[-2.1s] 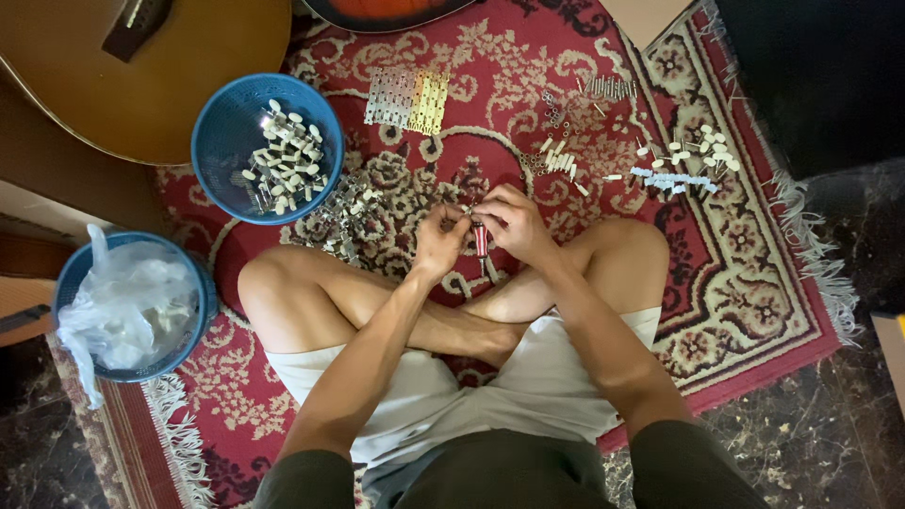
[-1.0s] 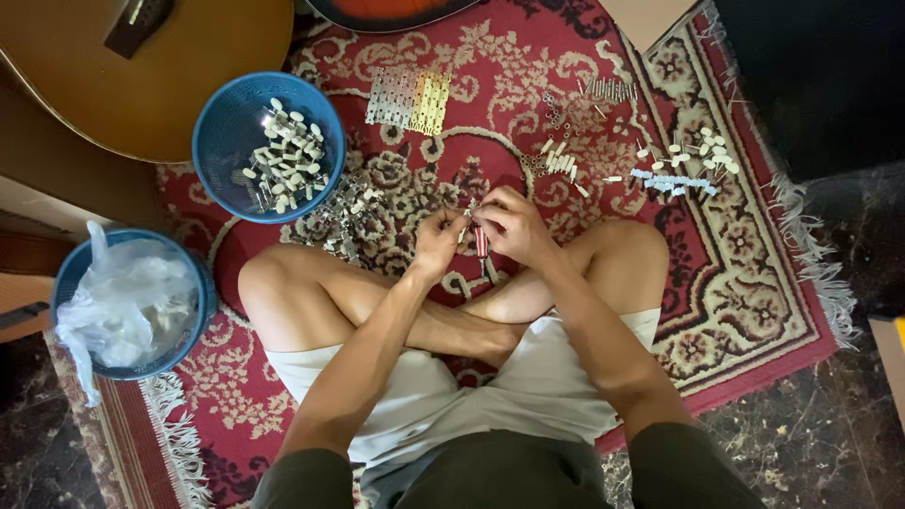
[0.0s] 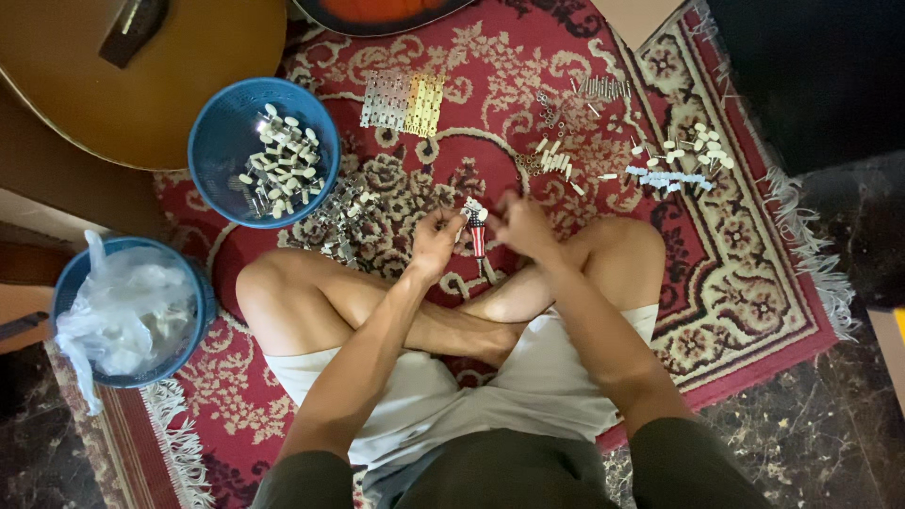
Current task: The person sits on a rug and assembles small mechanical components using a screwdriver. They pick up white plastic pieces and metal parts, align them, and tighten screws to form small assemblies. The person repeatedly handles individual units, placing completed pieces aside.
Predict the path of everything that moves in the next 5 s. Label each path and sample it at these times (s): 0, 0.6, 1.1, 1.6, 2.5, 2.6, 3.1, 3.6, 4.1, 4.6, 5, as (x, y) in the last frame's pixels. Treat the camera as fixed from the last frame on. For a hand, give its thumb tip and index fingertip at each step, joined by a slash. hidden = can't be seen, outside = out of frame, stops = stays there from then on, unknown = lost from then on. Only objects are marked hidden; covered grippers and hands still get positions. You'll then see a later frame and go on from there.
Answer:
stars-and-stripes screwdriver: (478, 242) (477, 247) (530, 191) (490, 205) (490, 205) (490, 206) (481, 212) (494, 217) (494, 222) stops
metal guitar tuner plate with white knob: (468, 213) (467, 213) (464, 209) (462, 208) (463, 206) (463, 206) (458, 209) (452, 199) stops
left hand: (464, 219)/(464, 222) (463, 217)/(463, 222) (461, 215)/(461, 218) (459, 215)/(459, 220) (460, 215)/(460, 221) (459, 216)/(461, 219) (456, 217)/(455, 221) (449, 212)/(446, 215) stops
right hand: (487, 219)/(496, 209) (468, 235)/(471, 210) (542, 189)/(564, 161) (498, 215)/(518, 182) (499, 214)/(517, 185) (499, 214)/(518, 184) (486, 222)/(496, 196) (494, 225)/(499, 207) (488, 230)/(498, 215) (489, 235)/(501, 216) (491, 234)/(502, 222)

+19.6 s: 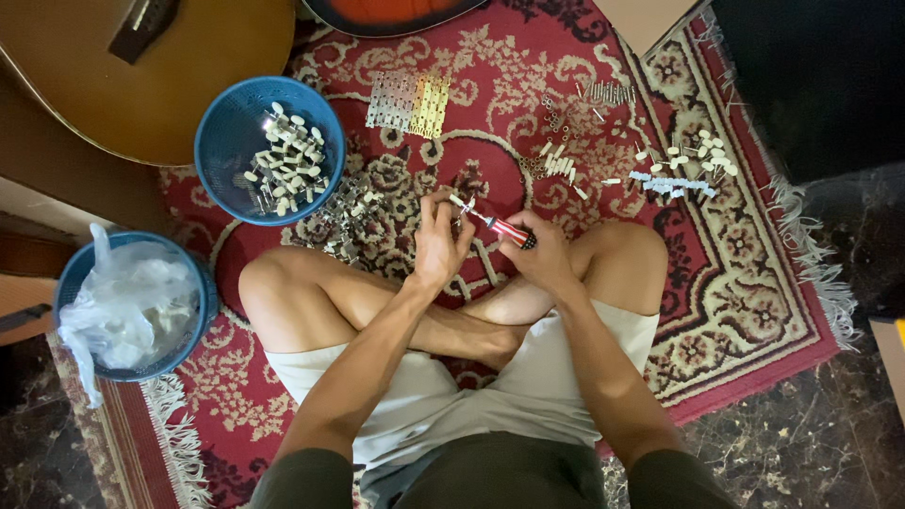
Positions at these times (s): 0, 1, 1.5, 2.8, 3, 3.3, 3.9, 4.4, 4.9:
left hand: (465, 216)/(457, 219) (463, 224)/(453, 226) (467, 220)/(457, 222) (444, 198)/(445, 207) (439, 199)/(446, 206) (448, 205)/(454, 207) (463, 210)/(471, 214) stops
right hand: (498, 243)/(504, 227) (494, 243)/(485, 221) (496, 239)/(480, 223) (488, 231)/(491, 210) (494, 243)/(490, 222) (490, 242)/(494, 233) (485, 218)/(487, 215) (483, 214)/(483, 204) (486, 220)/(487, 219)

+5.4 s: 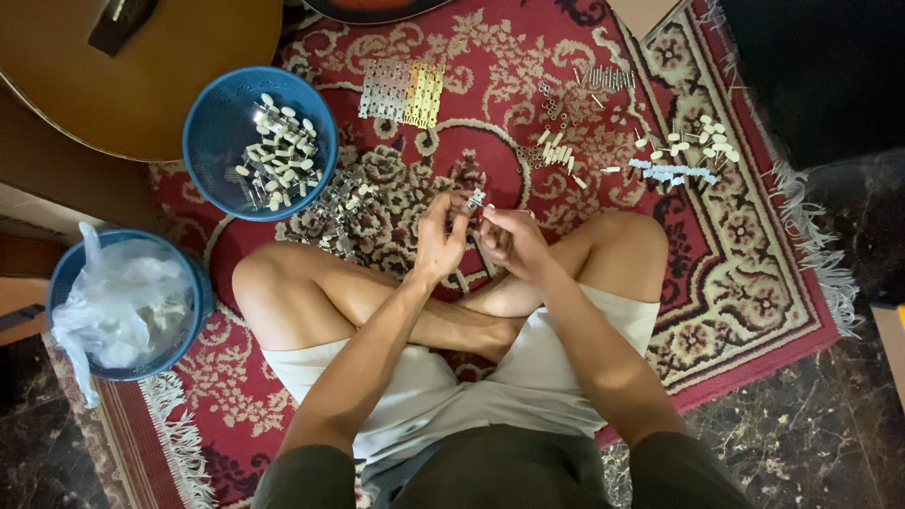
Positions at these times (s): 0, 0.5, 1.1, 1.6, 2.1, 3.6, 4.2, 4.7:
metal guitar tuner plate with white knob: (474, 201) (452, 188) (449, 179) (458, 175) (456, 173) (449, 174) (461, 176) (472, 183)
left hand: (465, 208)/(469, 210) (445, 196)/(452, 195) (448, 196)/(451, 188) (453, 191)/(455, 198) (453, 188)/(458, 200) (442, 190)/(447, 191) (451, 198)/(457, 192) (458, 205)/(467, 199)
right hand: (488, 208)/(483, 231) (493, 208)/(493, 218) (604, 133)/(609, 130) (602, 139)/(604, 135) (622, 140)/(621, 136) (636, 142)/(642, 141) (477, 199)/(476, 189) (472, 201)/(469, 188)

